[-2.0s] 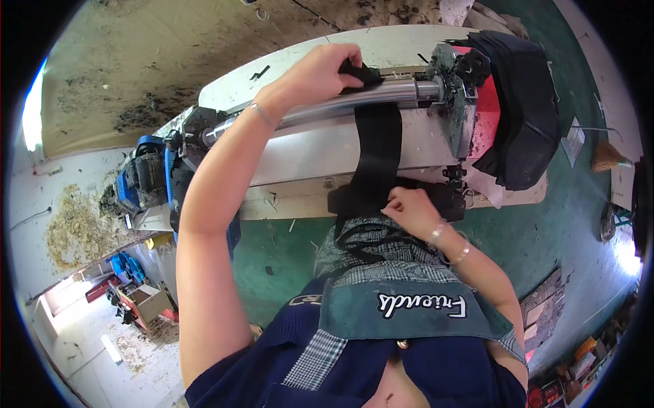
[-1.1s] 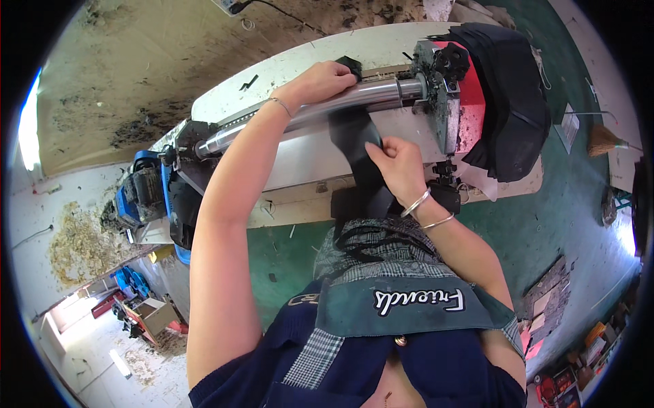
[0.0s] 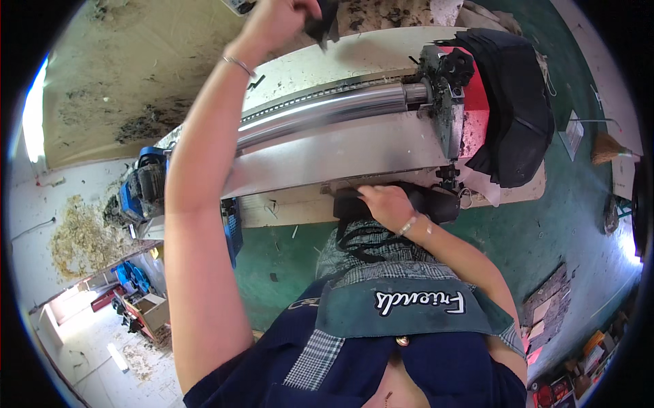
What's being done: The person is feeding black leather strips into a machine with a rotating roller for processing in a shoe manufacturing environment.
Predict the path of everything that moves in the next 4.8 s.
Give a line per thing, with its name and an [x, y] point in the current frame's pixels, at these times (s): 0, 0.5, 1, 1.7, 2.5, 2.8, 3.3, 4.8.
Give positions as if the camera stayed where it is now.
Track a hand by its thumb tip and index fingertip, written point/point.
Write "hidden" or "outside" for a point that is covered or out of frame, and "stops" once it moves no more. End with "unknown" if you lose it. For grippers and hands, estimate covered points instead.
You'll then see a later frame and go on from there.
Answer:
black leather strip: [393, 201] [368, 145] [343, 49] hidden hidden hidden hidden hidden
black leather strip: hidden hidden [389, 203] [369, 153] hidden hidden hidden hidden
black leather strip: hidden hidden hidden hidden [368, 156] [372, 154] [349, 39] hidden
black leather strip: hidden hidden hidden hidden hidden [390, 199] [363, 224] hidden
left hand: [307, 15]/[317, 11] [367, 94]/[348, 88] outside [354, 84]/[347, 71] [358, 86]/[357, 88] [351, 97]/[343, 80] outside [555, 65]/[550, 54]
right hand: [360, 198]/[360, 191] [381, 177]/[384, 168] [372, 200]/[366, 193] [374, 213]/[381, 204] [377, 155]/[383, 149] [388, 205]/[392, 197] [370, 215]/[369, 213] [470, 206]/[474, 210]

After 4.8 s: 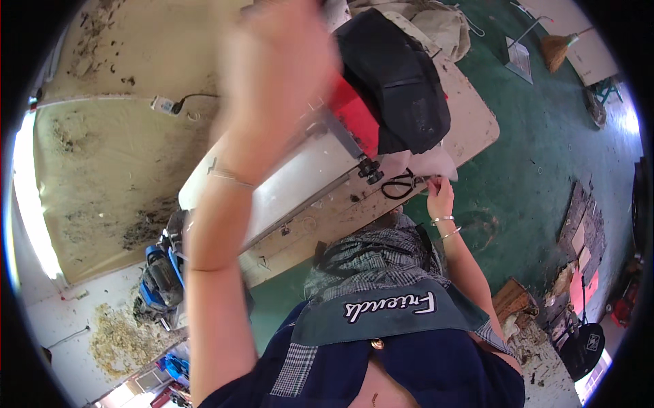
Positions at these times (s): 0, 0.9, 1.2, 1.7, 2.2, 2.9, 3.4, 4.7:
thick stack of black leather pieces: [394, 80] [394, 80] [394, 80] [394, 80] [394, 80] [389, 74] outside [468, 86]
white rubber band: hidden hidden [460, 134] [460, 171] [438, 188] hidden hidden hidden
left hand: [315, 28]/[312, 22] [396, 139]/[432, 116] [396, 138]/[434, 117] [455, 192]/[454, 165] [425, 189]/[429, 169] [393, 110]/[423, 86] outside [508, 171]/[507, 162]
right hand: [430, 183]/[435, 184] [438, 124]/[441, 122] [462, 130]/[463, 132] [472, 170]/[471, 169] [465, 199]/[442, 183] [431, 115]/[420, 101] [499, 102]/outside [459, 109]/[482, 90]

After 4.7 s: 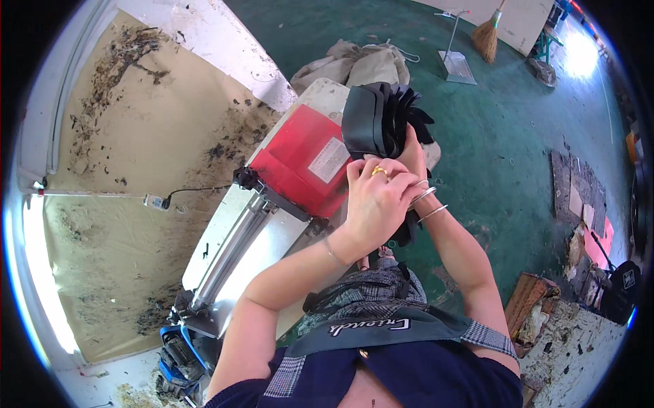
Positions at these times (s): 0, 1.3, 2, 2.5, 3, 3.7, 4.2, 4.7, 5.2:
thick stack of black leather pieces: [384, 128] [451, 213] [437, 220] [465, 194] [438, 220] [442, 255] [442, 250] [435, 235] [433, 176]
white rubber band: hidden [397, 193] [404, 186] [436, 251] hidden hidden hidden hidden hidden
left hand: [418, 188]/[412, 181] [378, 185]/[384, 188] [390, 165]/[391, 169] [413, 250]/[401, 247] [414, 263]/[397, 206] [401, 282]/[402, 220] [413, 296]/[421, 241] [413, 282]/[416, 239] [420, 174]/[413, 153]
right hand: [376, 152]/[393, 127] [440, 238]/[418, 224] [445, 241]/[419, 229] [488, 186]/[486, 162] [446, 235]/[433, 217] [452, 264]/[446, 241] [463, 244]/[450, 218] [479, 210]/[474, 184] [466, 213]/[459, 199]

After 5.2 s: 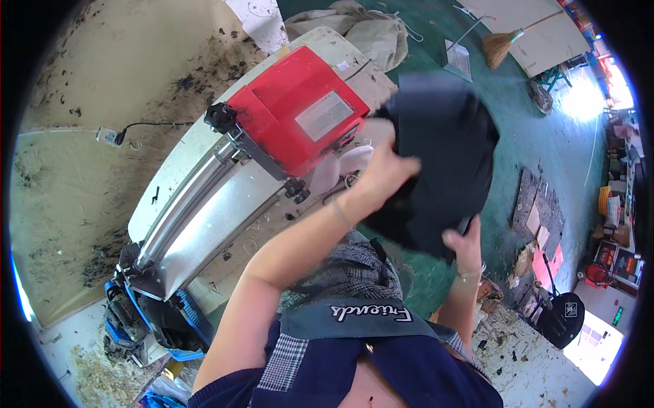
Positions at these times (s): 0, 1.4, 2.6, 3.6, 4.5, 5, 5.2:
thick stack of black leather pieces: [437, 165] hidden hidden [392, 137] stops
stack of curved black leather strips: hidden [162, 317] [137, 380] [280, 289] [266, 261] [280, 245] [279, 241]
left hand: [429, 160]/[421, 135] [156, 307]/[145, 313] [141, 369]/[136, 354] [282, 317]/[286, 295] [243, 287]/[237, 280] [183, 240]/[177, 230] [216, 165]/[200, 150]
right hand: [461, 212]/[453, 194] [167, 377]/[170, 375] [135, 342]/[132, 337] [327, 187]/[324, 177] [296, 242]/[307, 226] [261, 254]/[254, 233] [264, 250]/[262, 240]

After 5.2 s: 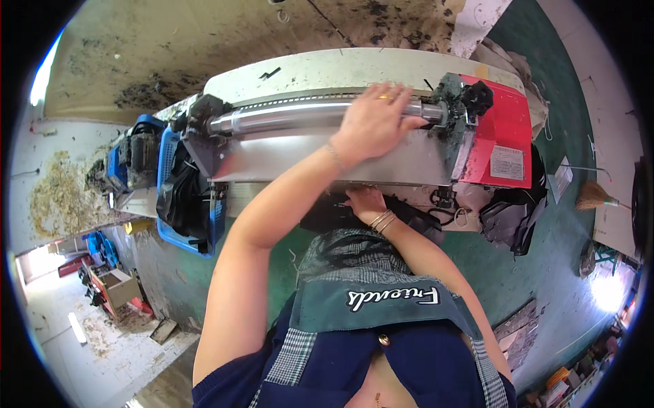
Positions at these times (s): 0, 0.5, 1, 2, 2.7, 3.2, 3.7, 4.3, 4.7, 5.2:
black leather strip: hidden [353, 220] [373, 164] [380, 82] hidden hidden hidden hidden hidden hidden
black leather strip: hidden hidden hidden [378, 177] [375, 144] [349, 25] hidden hidden hidden hidden
black leather strip: hidden hidden hidden hidden hidden hidden [352, 213] [376, 155] [378, 78] [341, 20]
left hand: [415, 116]/[406, 86] [441, 87]/[423, 65] [408, 100]/[386, 97] [357, 86]/[368, 90] [363, 108]/[379, 107] outside [378, 85]/[377, 78] [378, 105]/[364, 94] [344, 47]/[341, 34] outside
right hand: [345, 205]/[349, 195] [359, 219]/[350, 208] [377, 154]/[378, 151] [376, 175]/[375, 184] [355, 202]/[355, 197] [347, 208]/[347, 204] [358, 223]/[357, 209] [414, 189]/[427, 177] [488, 189]/[482, 187] [491, 194]/[483, 192]

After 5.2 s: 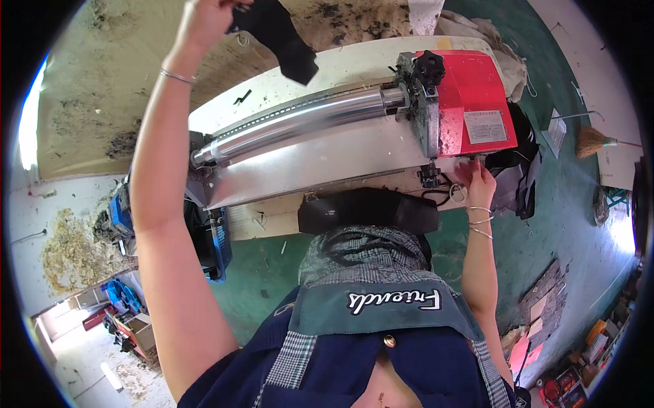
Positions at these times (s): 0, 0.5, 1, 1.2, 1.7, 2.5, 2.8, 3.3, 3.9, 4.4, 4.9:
black leather strip: [280, 36] [303, 78] hidden hidden hidden hidden hidden hidden hidden hidden hidden
black leather strip: hidden [364, 208] [352, 186] [350, 169] [312, 92] hidden hidden hidden hidden hidden hidden
black leather strip: hidden hidden hidden hidden hidden [357, 177] [356, 164] [323, 71] [321, 76] hidden hidden
black leather strip: hidden hidden hidden hidden hidden hidden hidden hidden [354, 201] [361, 194] [355, 160]
left hand: [234, 10]/outside [352, 91]/[340, 96] [309, 96]/[321, 99] [344, 90]/[332, 101] [285, 53]/[300, 42] [349, 82]/[330, 101] [354, 87]/[331, 101] [323, 58]/[323, 43] [305, 84]/[315, 86] [337, 94]/[334, 93] [358, 90]/[338, 98]
right hand: [478, 161]/[470, 162] [330, 202]/[334, 188] [358, 183]/[367, 187] [343, 146]/[365, 151] [337, 210]/[339, 199] [368, 177]/[374, 172] [364, 152]/[373, 141] [332, 201]/[326, 192] [364, 200]/[371, 191] [375, 189]/[381, 178] [363, 148]/[373, 138]

